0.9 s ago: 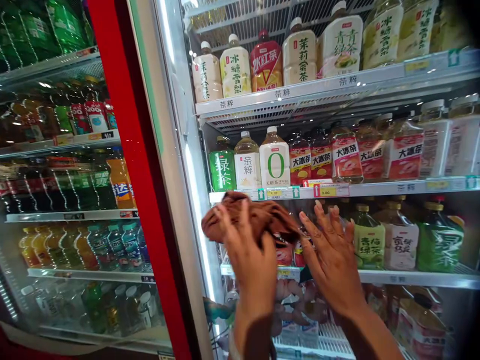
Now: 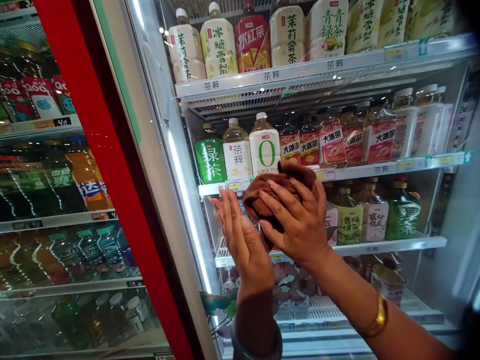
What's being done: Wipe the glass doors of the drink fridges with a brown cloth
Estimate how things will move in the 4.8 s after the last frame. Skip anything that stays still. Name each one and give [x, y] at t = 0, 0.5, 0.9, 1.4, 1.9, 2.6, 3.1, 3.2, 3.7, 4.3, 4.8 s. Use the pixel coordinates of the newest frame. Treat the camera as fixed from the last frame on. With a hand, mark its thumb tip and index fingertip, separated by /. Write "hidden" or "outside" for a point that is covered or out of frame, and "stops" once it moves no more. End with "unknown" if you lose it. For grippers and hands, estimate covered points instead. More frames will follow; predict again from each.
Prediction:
brown cloth: [277, 195] [292, 203] [304, 186] [323, 194] [337, 188] [367, 184] [383, 178] [383, 161] [425, 149] [426, 185] [456, 195]
left hand: [245, 222]/[231, 191] [281, 219]/[257, 187] [300, 218]/[272, 188] [313, 218]/[283, 187] [322, 219]/[291, 185] [358, 214]/[308, 179] [368, 203]/[316, 171] [375, 200]/[322, 171] [392, 197]/[353, 167] [431, 200]/[394, 171] [468, 220]/[425, 187]
right hand: [273, 216]/[265, 195] [282, 226]/[274, 209] [300, 208]/[292, 190] [322, 209]/[315, 194] [338, 205]/[332, 183] [353, 201]/[348, 183] [373, 189]/[365, 170] [377, 181]/[371, 158] [408, 169]/[411, 144] [422, 199]/[418, 185] [447, 207]/[440, 194]

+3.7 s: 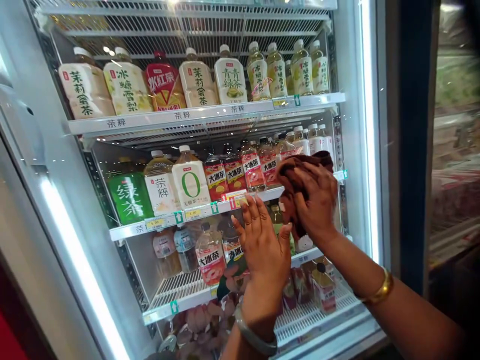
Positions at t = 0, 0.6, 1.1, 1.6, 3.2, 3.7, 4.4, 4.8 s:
brown cloth: [302, 180] [313, 207] [336, 210] [361, 216] [357, 273] [339, 278] [299, 251] [292, 251]
left hand: [284, 224]/[255, 199] [314, 221]/[291, 197] [340, 232]/[315, 207] [369, 245]/[344, 215] [329, 295]/[309, 262] [312, 301]/[293, 268] [270, 301]/[251, 272] [246, 307]/[231, 276]
right hand: [298, 195]/[293, 177] [314, 217]/[307, 207] [334, 220]/[327, 210] [356, 221]/[355, 207] [350, 276]/[357, 259] [335, 285]/[336, 268] [290, 266]/[291, 247] [291, 264]/[289, 243]

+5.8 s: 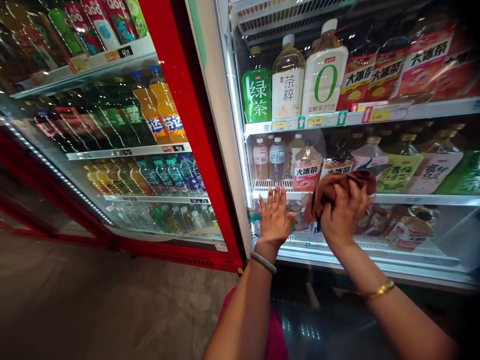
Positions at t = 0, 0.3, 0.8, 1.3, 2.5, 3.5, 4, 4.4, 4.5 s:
brown cloth: [337, 192] [289, 214] [277, 217] [290, 235] [371, 228] hidden hidden hidden hidden
left hand: [294, 213]/[283, 189] [279, 211]/[265, 190] [267, 216]/[252, 196] [277, 237]/[268, 215] [349, 249]/[349, 226] [398, 255]/[403, 228] [447, 269]/[443, 233] outside outside
right hand: [325, 204]/[329, 188] [287, 224]/[279, 216] [275, 226]/[266, 222] [292, 242]/[282, 241] [357, 239]/[366, 228] unknown

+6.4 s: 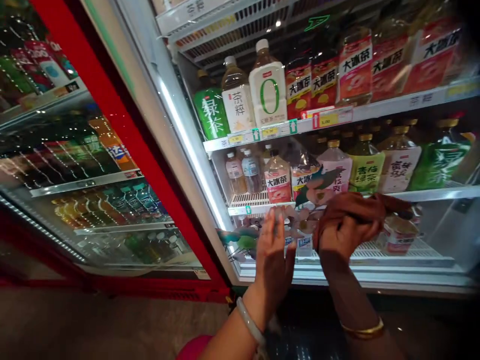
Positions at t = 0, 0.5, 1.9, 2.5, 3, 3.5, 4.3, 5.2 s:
brown cloth: [353, 212] [296, 175] [287, 190] [323, 166] [322, 178] [342, 183] hidden [442, 144]
left hand: [291, 245]/[281, 217] [248, 214]/[228, 194] [275, 212]/[253, 189] [282, 210]/[260, 186] [292, 207]/[280, 181] [304, 201]/[300, 174] [363, 206]/[341, 171] [372, 197]/[364, 165]
right hand: [313, 216]/[313, 205] [290, 193]/[285, 185] [283, 210]/[280, 209] [309, 185]/[315, 176] [303, 196]/[300, 187] [323, 195]/[326, 187] unknown

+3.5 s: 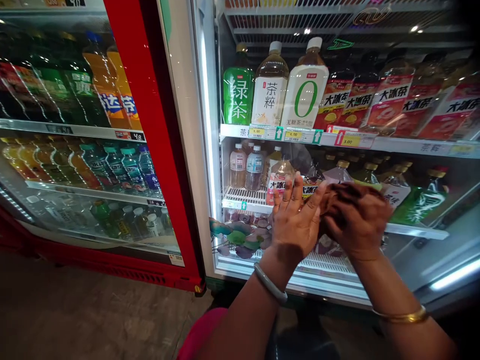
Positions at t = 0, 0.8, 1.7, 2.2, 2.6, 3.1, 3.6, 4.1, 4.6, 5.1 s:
brown cloth: [351, 202] hidden [444, 190] [457, 192] outside outside outside outside [425, 204] [385, 199]
left hand: [314, 211]/[321, 184] [367, 228]/[358, 191] [373, 221]/[379, 191] [399, 214]/[404, 183] [417, 225]/[433, 192] [455, 233]/[466, 198] [447, 237]/[465, 202] [403, 234]/[402, 200] [361, 224]/[365, 192] [365, 226]/[355, 188]

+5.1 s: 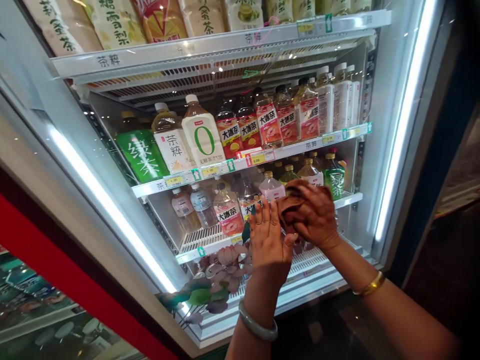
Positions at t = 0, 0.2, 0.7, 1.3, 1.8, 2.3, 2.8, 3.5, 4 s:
brown cloth: [300, 200] [282, 198] [261, 206] [234, 259] [200, 250] [166, 249] [140, 255] [127, 215] [50, 155]
left hand: [293, 233]/[272, 203] [278, 234]/[257, 205] [240, 243]/[215, 214] [202, 260]/[178, 230] [156, 270]/[136, 238] [114, 278]/[100, 254] [98, 267]/[123, 251] [53, 186]/[37, 173] outside
right hand: [291, 216]/[290, 204] [277, 217]/[278, 203] [255, 229]/[252, 214] [210, 268]/[201, 266] [177, 280]/[159, 292] [138, 298]/[135, 299] [128, 284]/[108, 285] [100, 229]/[99, 230] [19, 179]/outside

